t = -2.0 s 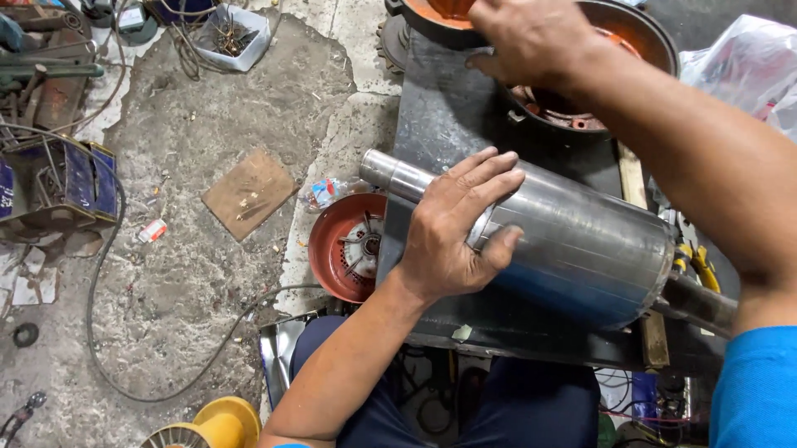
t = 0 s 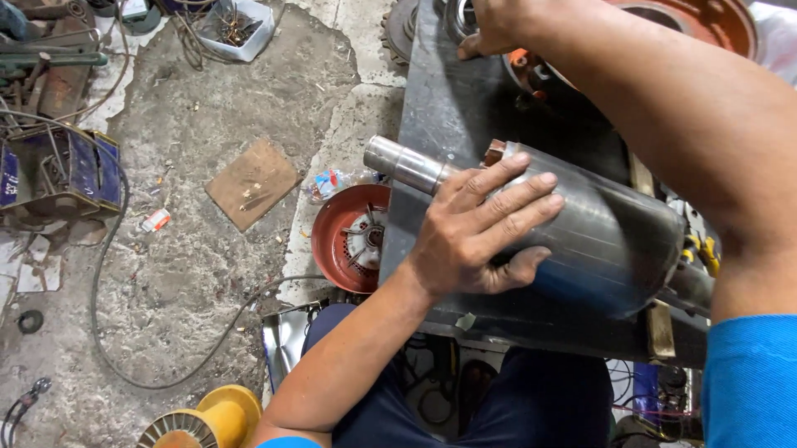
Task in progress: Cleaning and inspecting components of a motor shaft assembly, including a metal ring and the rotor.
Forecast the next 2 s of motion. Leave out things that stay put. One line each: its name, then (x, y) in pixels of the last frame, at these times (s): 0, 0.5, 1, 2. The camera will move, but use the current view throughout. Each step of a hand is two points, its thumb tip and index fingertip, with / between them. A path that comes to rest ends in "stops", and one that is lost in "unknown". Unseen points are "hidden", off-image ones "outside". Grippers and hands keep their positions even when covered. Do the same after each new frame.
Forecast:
steel motor rotor with shaft: (579, 231) (579, 232) (584, 261) (625, 296)
left hand: (547, 247)/(559, 201) (541, 245)/(556, 203) (568, 262)/(566, 237) (691, 333)/(653, 240)

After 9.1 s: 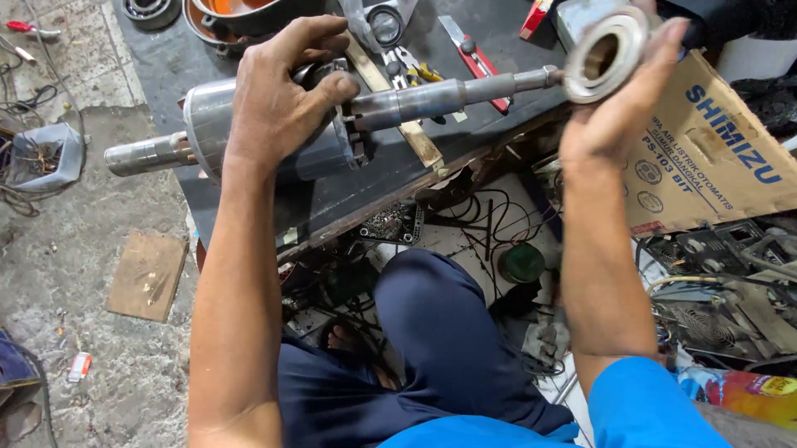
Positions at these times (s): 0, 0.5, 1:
thick metal bearing ring: (605, 56) (538, 78) (492, 92)
left hand: (362, 75)/(346, 22) (356, 62)/(350, 41) (353, 60)/(347, 49)
right hand: (671, 39)/(634, 1) (591, 47)/(542, 30) (504, 72)/(518, 76)

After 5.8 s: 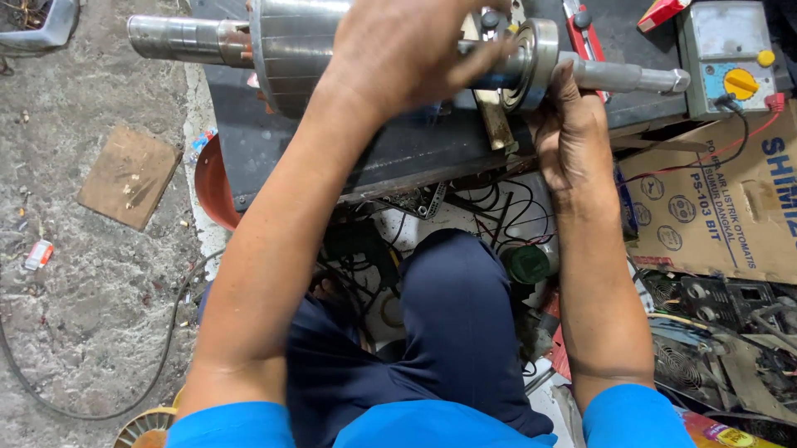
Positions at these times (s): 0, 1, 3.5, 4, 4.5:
right hand: (564, 67)/(533, 59) (549, 89)/(545, 56) (603, 62)/(567, 45) (602, 60)/(565, 44) (579, 100)/(576, 86)

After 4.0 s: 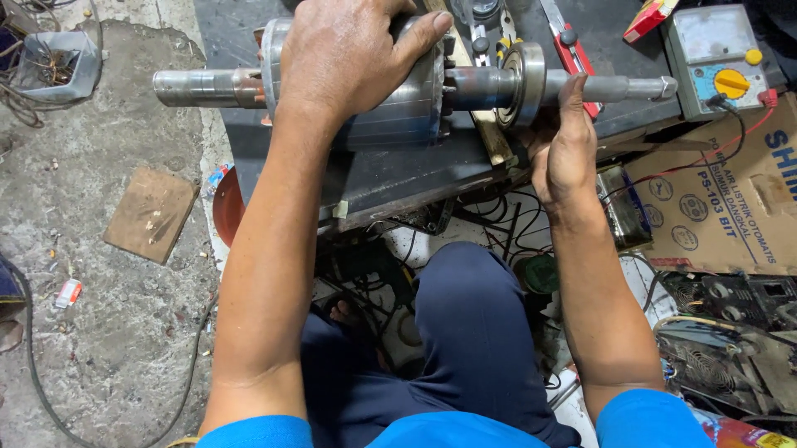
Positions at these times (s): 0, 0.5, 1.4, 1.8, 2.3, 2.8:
thick metal bearing ring: (522, 85) (518, 86) (515, 93) (544, 90) (614, 95) (713, 83)
left hand: (442, 21)/(413, 16) (449, 20)/(398, 17) (461, 37)/(412, 26) stops
right hand: (588, 78)/(553, 63) (569, 117)/(566, 103) (490, 140)/(494, 58) (519, 133)/(519, 56) (591, 145)/(591, 48) (666, 121)/(708, 24)

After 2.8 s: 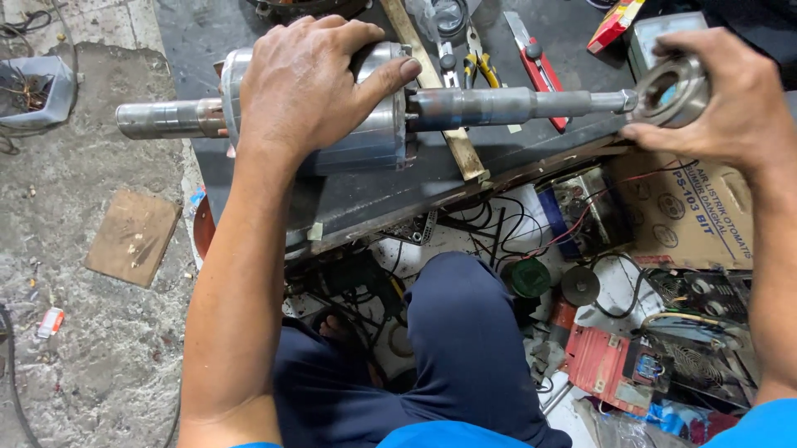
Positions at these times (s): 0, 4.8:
left hand: (415, 64)/(378, 37) (290, 344)/(289, 338)

